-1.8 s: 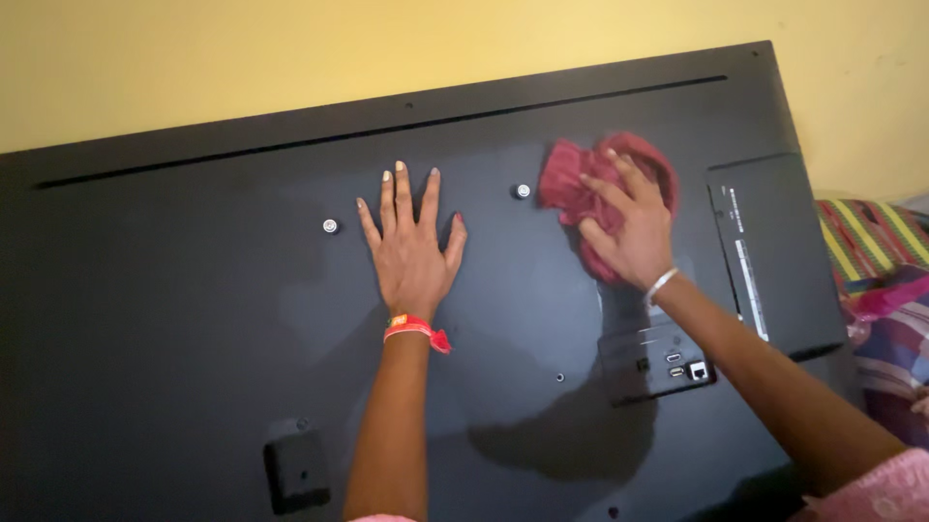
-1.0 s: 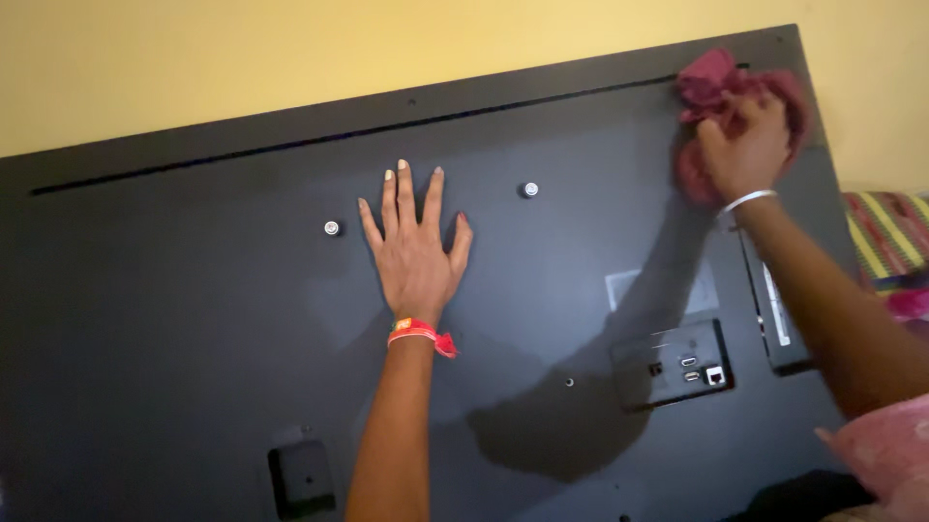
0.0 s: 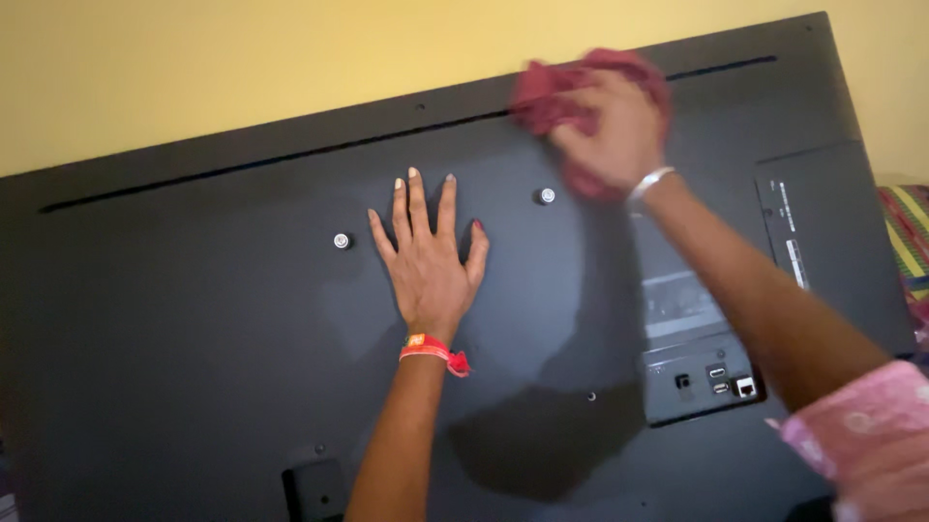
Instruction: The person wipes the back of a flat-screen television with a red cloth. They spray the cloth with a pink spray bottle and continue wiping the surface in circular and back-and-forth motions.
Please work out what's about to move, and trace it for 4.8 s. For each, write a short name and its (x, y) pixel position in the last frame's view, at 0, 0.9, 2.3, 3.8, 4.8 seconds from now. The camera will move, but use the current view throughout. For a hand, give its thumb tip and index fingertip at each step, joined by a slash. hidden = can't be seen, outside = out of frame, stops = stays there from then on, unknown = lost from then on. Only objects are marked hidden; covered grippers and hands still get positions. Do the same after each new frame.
red cloth: (595, 110) (698, 142) (578, 284) (460, 164) (474, 177)
left hand: (475, 225)/(446, 179) (476, 222)/(447, 178) (467, 229)/(448, 181) (320, 262)/(284, 224) (317, 261)/(285, 221)
right hand: (563, 133)/(567, 101) (665, 149)/(683, 121) (560, 308)/(556, 270) (445, 192)/(434, 155) (459, 212)/(452, 165)

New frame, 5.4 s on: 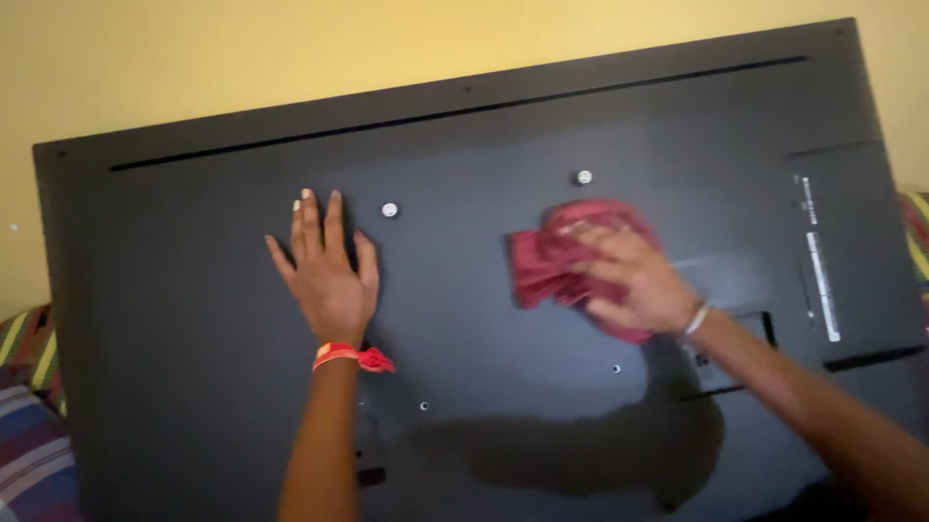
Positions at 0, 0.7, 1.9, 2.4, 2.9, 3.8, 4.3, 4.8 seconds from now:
red cloth: (586, 264) (736, 98) (715, 83) (724, 76) (725, 108) (632, 128) (791, 57) (585, 108)
left hand: (356, 233)/(332, 196) (513, 189)/(493, 139) (521, 174)/(495, 126) stops
right hand: (587, 302)/(567, 268) (717, 108)/(722, 91) (701, 90)/(703, 70) (695, 73)/(704, 55) (706, 143)/(714, 93) (617, 169)/(614, 119) (761, 57)/(777, 34) (564, 142)/(563, 101)

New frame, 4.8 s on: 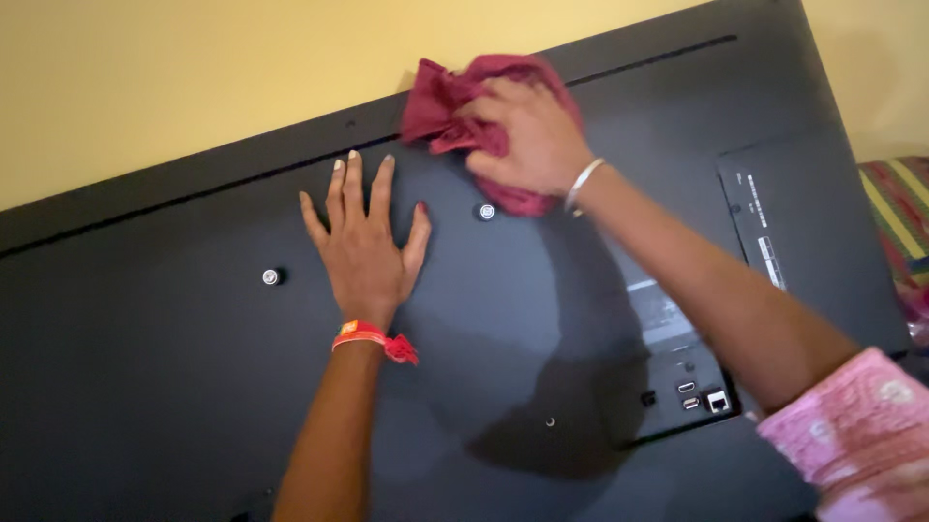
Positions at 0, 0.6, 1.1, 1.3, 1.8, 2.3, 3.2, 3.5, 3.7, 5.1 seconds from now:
red cloth: (493, 123) (794, 65) (578, 211) (526, 310) (408, 241) (348, 190) (362, 195) (407, 415) (464, 293) (625, 233)
left hand: (422, 209)/(386, 161) (420, 205)/(388, 161) (440, 240)/(401, 189) (410, 286)/(382, 227) (248, 298)/(173, 255) (251, 297)/(181, 255) (244, 300)/(180, 265) (239, 301)/(175, 268) (237, 299)/(177, 267) (491, 251)/(447, 199)
right hand: (476, 164)/(468, 118) (774, 79)/(794, 52) (547, 253)/(549, 191) (507, 360)/(496, 298) (401, 297)/(377, 237) (329, 235)/(316, 183) (355, 237)/(329, 186) (432, 466)/(407, 428) (466, 341)/(435, 297) (606, 266)/(595, 211)

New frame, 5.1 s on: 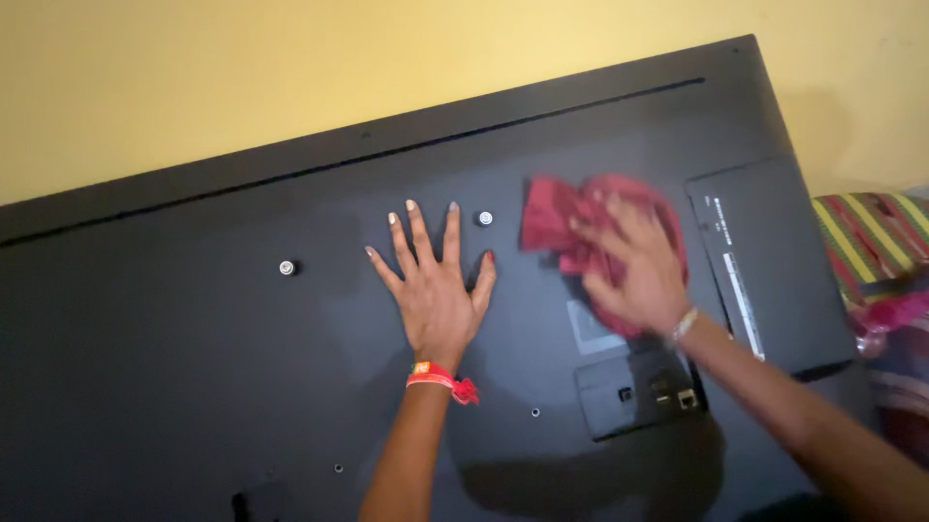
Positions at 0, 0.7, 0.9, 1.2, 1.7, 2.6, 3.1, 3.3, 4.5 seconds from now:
red cloth: (607, 244) (666, 273) (682, 315) (584, 258) (737, 94) (710, 89) (738, 139) (661, 172) (387, 225)
left hand: (487, 255)/(449, 206) (486, 254)/(448, 209) (484, 255)/(446, 209) (483, 259)/(448, 213) (483, 258)/(444, 213) (437, 168)/(404, 134) (438, 166)/(406, 132) (448, 193)/(414, 150) (294, 340)/(223, 294)
right hand: (589, 273)/(580, 222) (645, 309)/(644, 254) (667, 350)/(656, 295) (558, 294)/(546, 241) (712, 91)/(732, 74) (685, 84)/(700, 72) (705, 149)/(726, 117) (629, 191)/(647, 147) (361, 269)/(353, 219)

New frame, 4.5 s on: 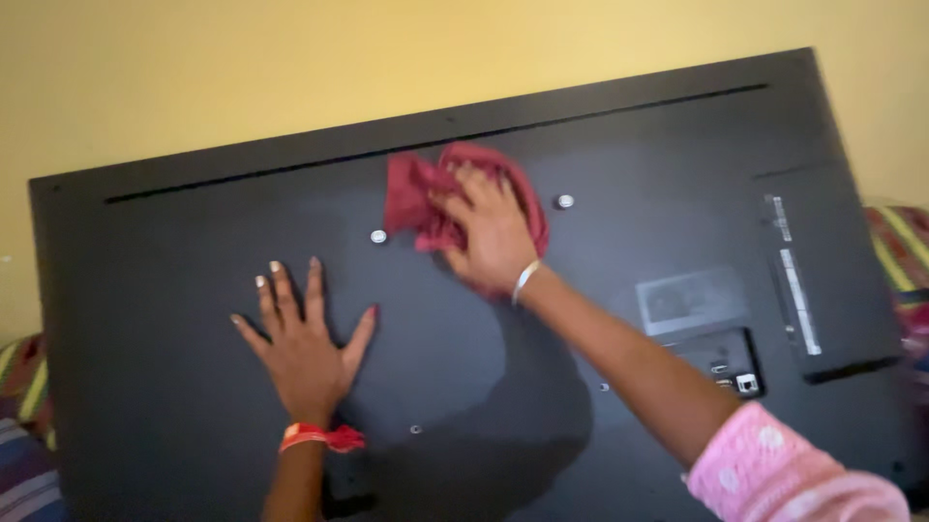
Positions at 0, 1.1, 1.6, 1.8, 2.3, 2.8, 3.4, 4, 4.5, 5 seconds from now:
red cloth: (467, 206) (476, 167) (501, 376) (628, 271) (650, 183) (721, 103) (607, 159) (813, 148) (618, 289) (693, 248)
left hand: (372, 310)/(310, 262) (361, 304)/(316, 264) (359, 299)/(314, 265) (399, 294)/(360, 250) (516, 201)/(492, 155) (518, 203)/(492, 158) (519, 203)/(493, 159) (518, 203)/(492, 160) (537, 273)/(518, 220) (527, 330)/(515, 279)
right hand: (438, 247)/(436, 198) (452, 202)/(442, 156) (521, 423)/(492, 386) (619, 306)/(603, 260) (609, 214)/(621, 163) (696, 104)/(711, 83) (587, 196)/(580, 152) (789, 144)/(809, 122) (592, 332)/(583, 270) (649, 275)/(657, 226)

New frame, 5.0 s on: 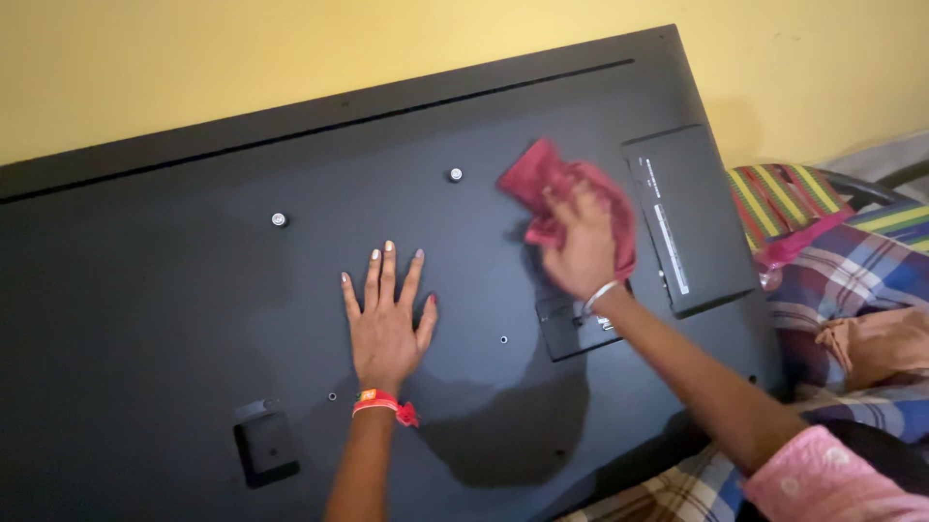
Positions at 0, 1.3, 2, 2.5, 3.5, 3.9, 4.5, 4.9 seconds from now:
red cloth: (575, 212) (557, 200) (552, 188) (524, 192) (535, 228) (521, 164) (600, 164) (596, 240)
left hand: (432, 299)/(417, 252) (431, 300)/(415, 256) (432, 204)/(406, 161) (431, 206)/(404, 165) (429, 208)/(404, 166) (430, 209)/(405, 167) (430, 207)/(403, 167) (463, 273)/(437, 231)
right hand: (542, 239)/(542, 194) (548, 202)/(518, 194) (522, 201)/(506, 176) (500, 214)/(480, 187) (514, 253)/(492, 228) (491, 190)/(479, 165) (568, 166)/(573, 132) (568, 248)/(554, 220)

